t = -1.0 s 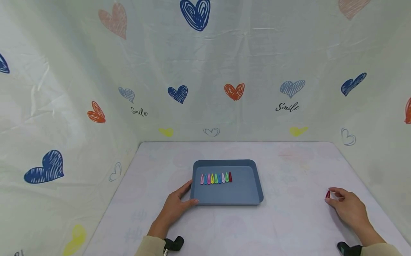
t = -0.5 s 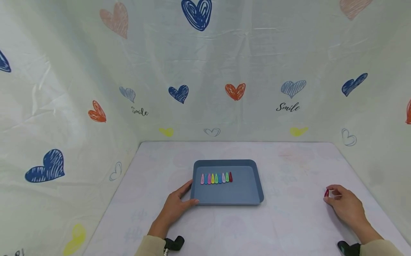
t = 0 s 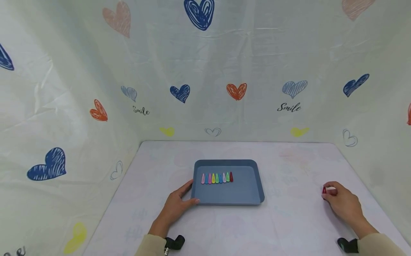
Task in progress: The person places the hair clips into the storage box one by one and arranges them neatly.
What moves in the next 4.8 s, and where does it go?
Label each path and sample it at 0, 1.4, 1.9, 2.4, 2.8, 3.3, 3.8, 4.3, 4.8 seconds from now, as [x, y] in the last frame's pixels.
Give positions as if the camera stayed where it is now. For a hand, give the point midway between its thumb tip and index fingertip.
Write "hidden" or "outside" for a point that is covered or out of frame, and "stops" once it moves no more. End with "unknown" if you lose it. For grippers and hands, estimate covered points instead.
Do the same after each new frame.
red snap hair clip: [324, 190] [289, 171] [275, 166] [257, 164] [246, 164] [238, 171] [236, 174] stops
right hand: [326, 192] [291, 171] [276, 164] [257, 162] [245, 162] [237, 168] [235, 171] [235, 174] [233, 175]

